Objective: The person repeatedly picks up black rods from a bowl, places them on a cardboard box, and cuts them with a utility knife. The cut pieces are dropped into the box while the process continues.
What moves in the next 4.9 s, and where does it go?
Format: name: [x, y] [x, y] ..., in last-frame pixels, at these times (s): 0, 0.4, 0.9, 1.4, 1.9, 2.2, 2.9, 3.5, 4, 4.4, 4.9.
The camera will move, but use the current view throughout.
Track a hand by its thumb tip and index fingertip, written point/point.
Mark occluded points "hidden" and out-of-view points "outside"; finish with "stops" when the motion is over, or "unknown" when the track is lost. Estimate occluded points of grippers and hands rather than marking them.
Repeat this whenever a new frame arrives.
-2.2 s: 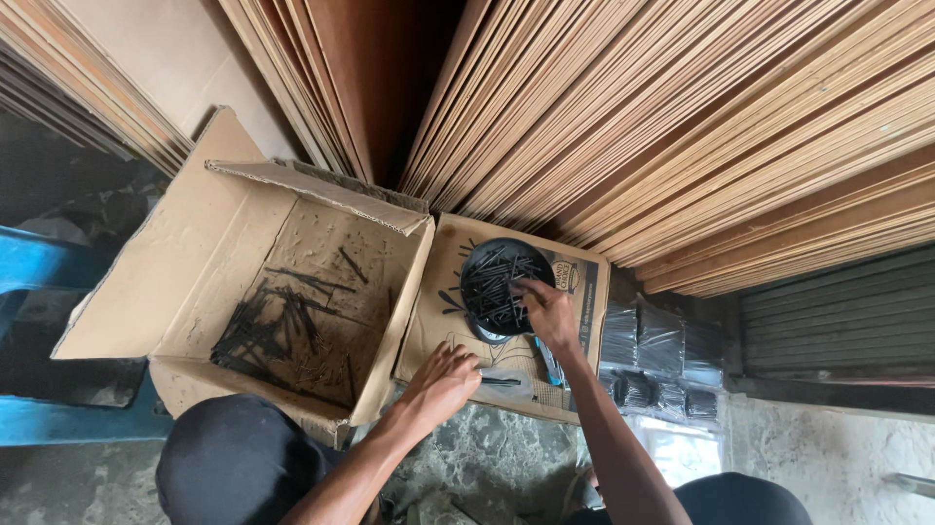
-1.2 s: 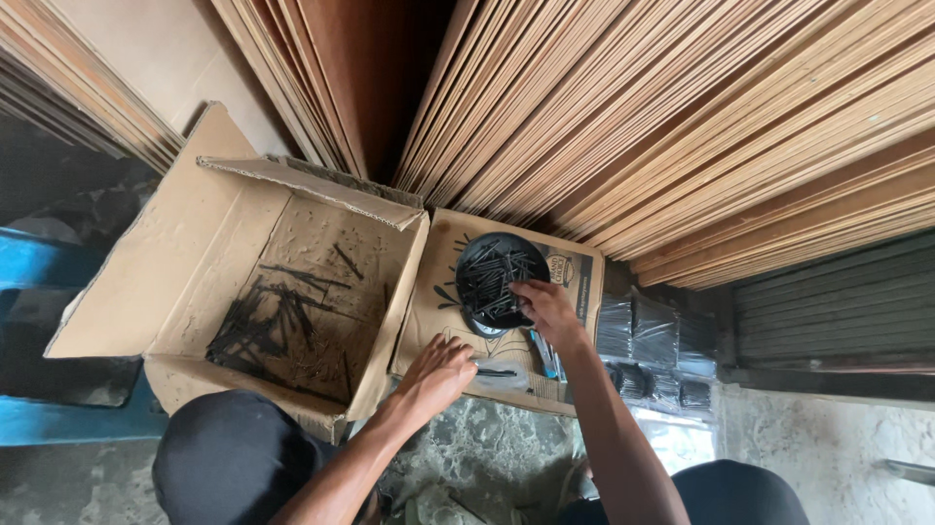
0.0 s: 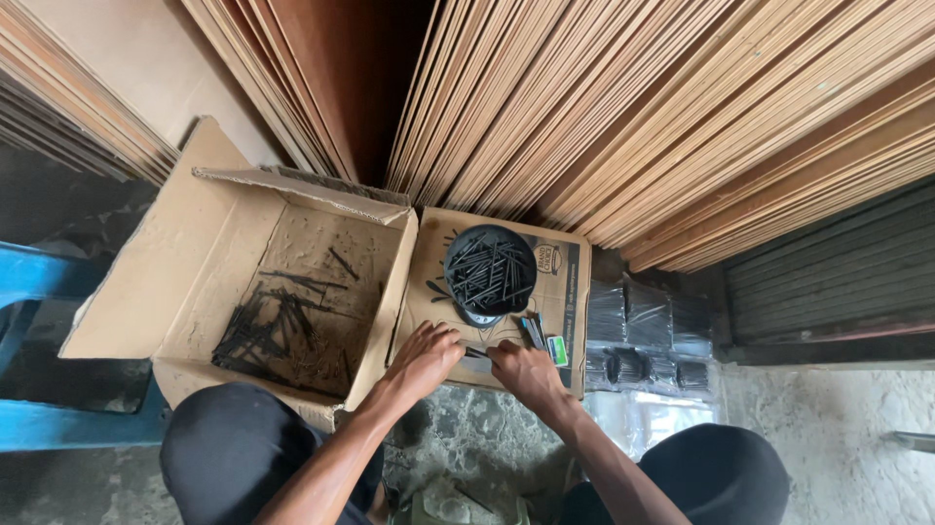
second small bunch of black rods: hidden hidden hidden hidden hidden hidden hidden [529, 243] [492, 323] [485, 342] [471, 351]
left hand: [451, 360]/[448, 365] [451, 362]/[447, 367] [456, 354]/[451, 359] [453, 353]/[458, 351] [451, 355]/[447, 359] [459, 365]/[454, 366] [452, 368]/[464, 349] [454, 356]/[460, 357] [455, 353]/[444, 359] stops
right hand: [493, 362]/[494, 361] [491, 361]/[491, 361] [493, 362]/[490, 360] [508, 358]/[498, 362] [510, 356]/[502, 349] [487, 294]/[487, 284] [486, 283]/[482, 289] [519, 248]/[525, 239] [491, 326]/[497, 315] [478, 347]/[473, 335] [472, 362]/[483, 356]

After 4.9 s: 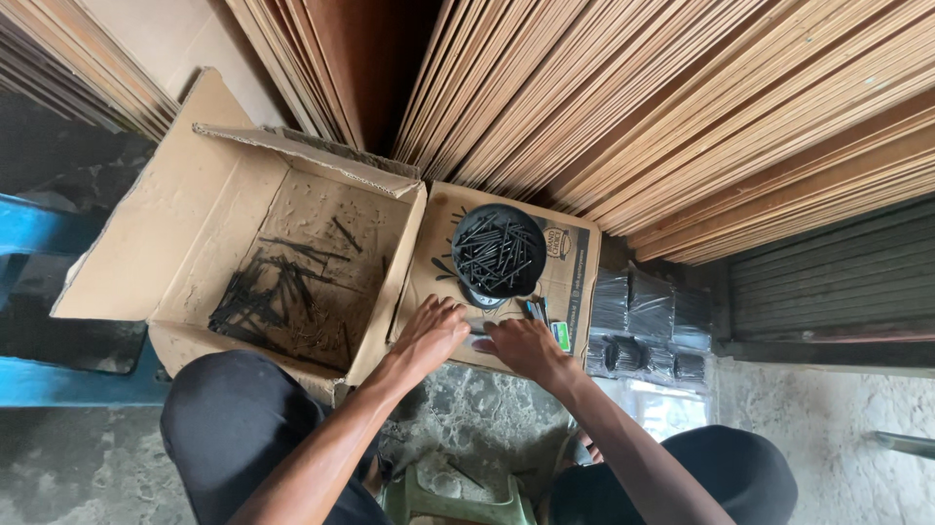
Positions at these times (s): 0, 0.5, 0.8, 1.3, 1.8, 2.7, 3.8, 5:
left hand: [456, 330]/[450, 334] [465, 333]/[459, 338] [460, 331]/[456, 332] [460, 330]/[456, 334] [459, 337]/[461, 335] [466, 335]/[469, 321] [462, 326]/[459, 332] [458, 331]/[455, 333]
right hand: [480, 344]/[490, 338] [519, 342]/[507, 343] [518, 340]/[504, 340] [518, 337]/[505, 334] [484, 263]/[474, 256] [476, 253]/[477, 247] [495, 326]/[488, 322] [529, 294]/[527, 287]

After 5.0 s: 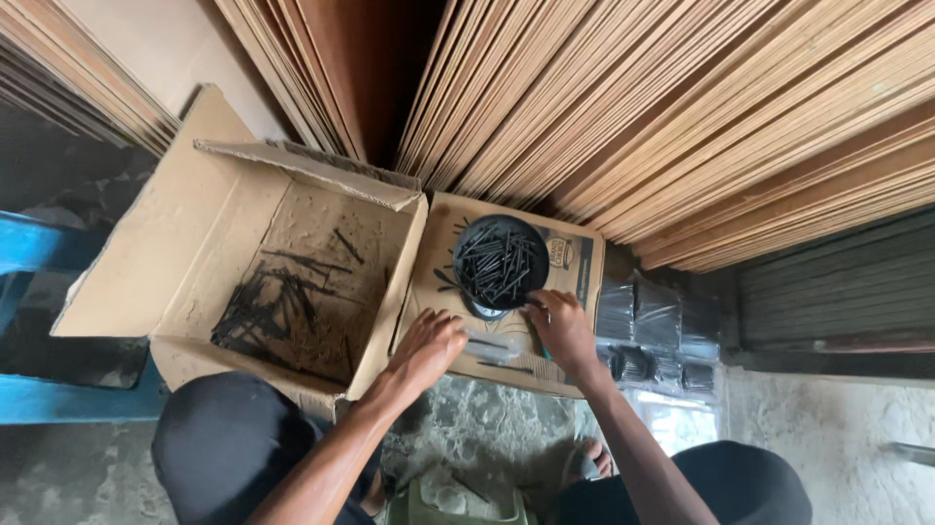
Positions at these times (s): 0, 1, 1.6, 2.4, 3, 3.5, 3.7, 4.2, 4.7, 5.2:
fourth small bunch of black rods: hidden hidden hidden hidden hidden hidden hidden hidden [526, 328] [481, 341]
right hand: [530, 307]/[528, 300] [497, 300]/[488, 299] [531, 261]/[531, 255] [510, 287]/[501, 288] [521, 274]/[519, 272] [501, 280]/[495, 284] [506, 282]/[502, 287] [525, 259]/[522, 261] [528, 324]/[538, 320] [494, 348]/[490, 342]

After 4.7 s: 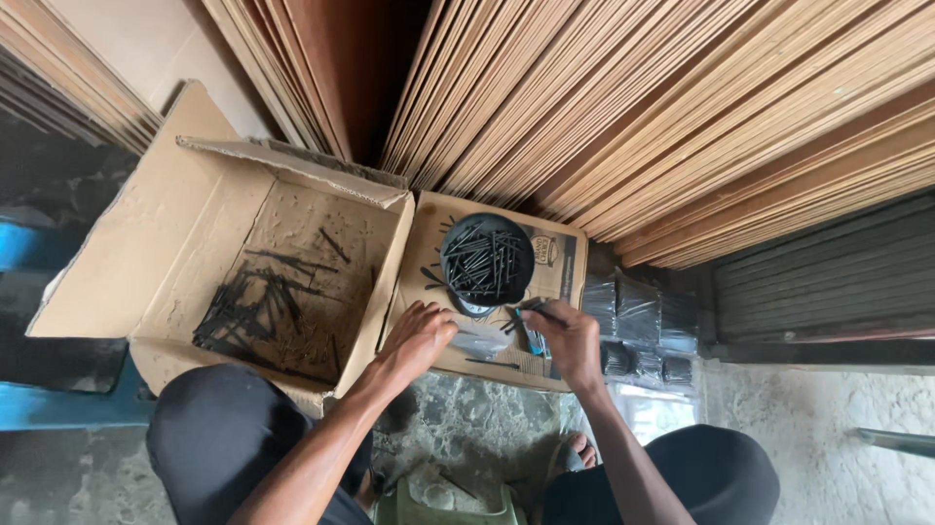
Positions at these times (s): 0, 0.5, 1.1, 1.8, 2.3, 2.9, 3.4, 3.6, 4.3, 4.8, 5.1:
fourth small bunch of black rods: [514, 321] [470, 336] [465, 326] hidden hidden hidden hidden hidden hidden hidden hidden
fifth small bunch of black rods: hidden hidden hidden hidden hidden hidden hidden hidden [529, 321] [476, 338] [468, 334]
right hand: [517, 317]/[526, 314] [483, 342]/[479, 336] [474, 331]/[479, 339] [508, 353]/[502, 357] [481, 291]/[485, 285] [508, 275]/[506, 274] [486, 264]/[497, 265] [485, 261]/[491, 261] [529, 318]/[532, 326] [480, 343]/[483, 342] [486, 344]/[490, 345]

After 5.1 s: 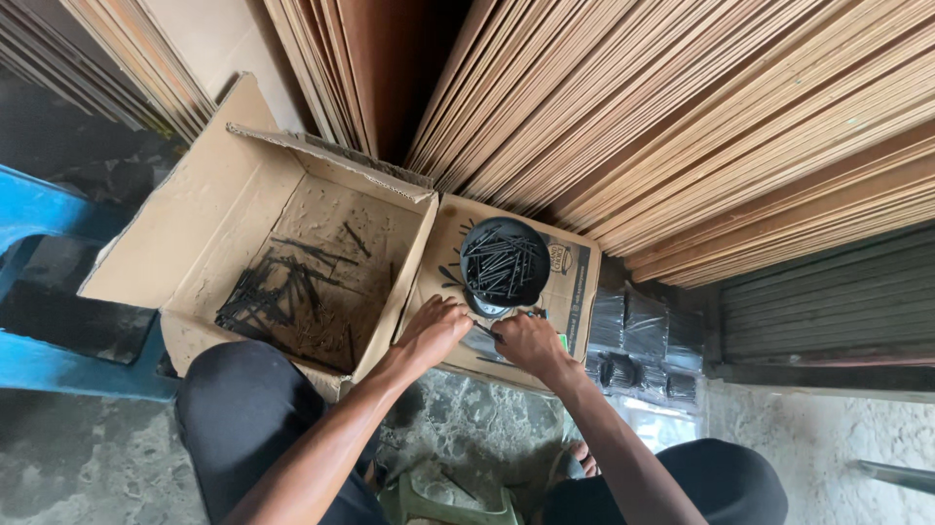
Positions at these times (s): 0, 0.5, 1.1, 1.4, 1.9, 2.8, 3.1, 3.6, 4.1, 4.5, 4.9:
sixth small bunch of black rods: hidden hidden hidden hidden hidden hidden hidden hidden hidden [523, 263] [510, 320]
right hand: [501, 340]/[505, 341] [497, 342]/[503, 346] [495, 342]/[500, 344] [495, 333]/[499, 339] [488, 355]/[501, 344] [527, 309]/[528, 302] [519, 278]/[526, 285] [548, 247]/[554, 252] [507, 275]/[521, 279] [517, 264]/[525, 270] [516, 318]/[515, 314]

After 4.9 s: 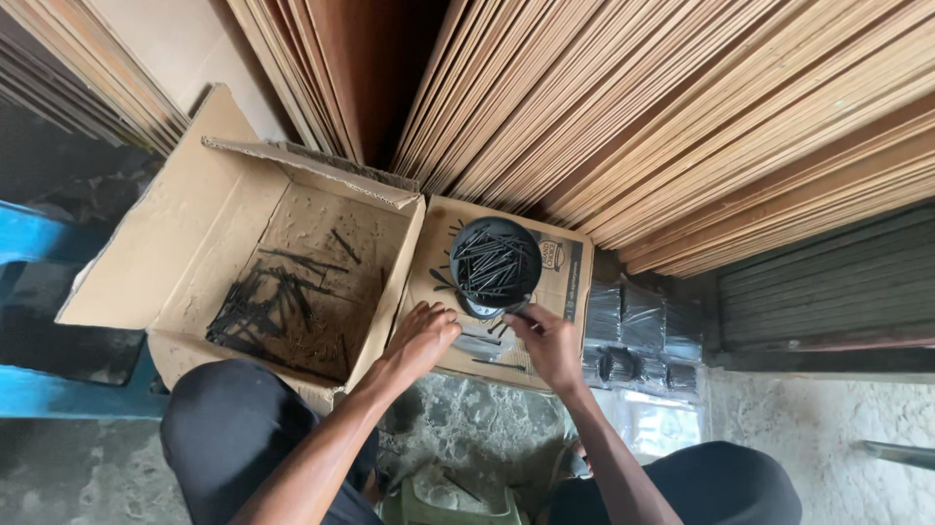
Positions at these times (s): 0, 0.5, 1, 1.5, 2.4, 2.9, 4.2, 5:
sixth small bunch of black rods: [501, 324] [471, 336] hidden hidden hidden hidden hidden hidden
left hand: [453, 335]/[451, 343] [453, 335]/[444, 344] [450, 337]/[444, 342] [452, 338]/[452, 339] [453, 338]/[460, 342] [440, 349]/[458, 342] [441, 343]/[455, 342] [447, 342]/[445, 348]
right hand: [507, 321]/[506, 317] [492, 339]/[482, 339] [506, 354]/[508, 363] [504, 352]/[502, 356] [518, 347]/[512, 345] [514, 343]/[509, 337] [513, 338]/[507, 332] [491, 293]/[488, 290]

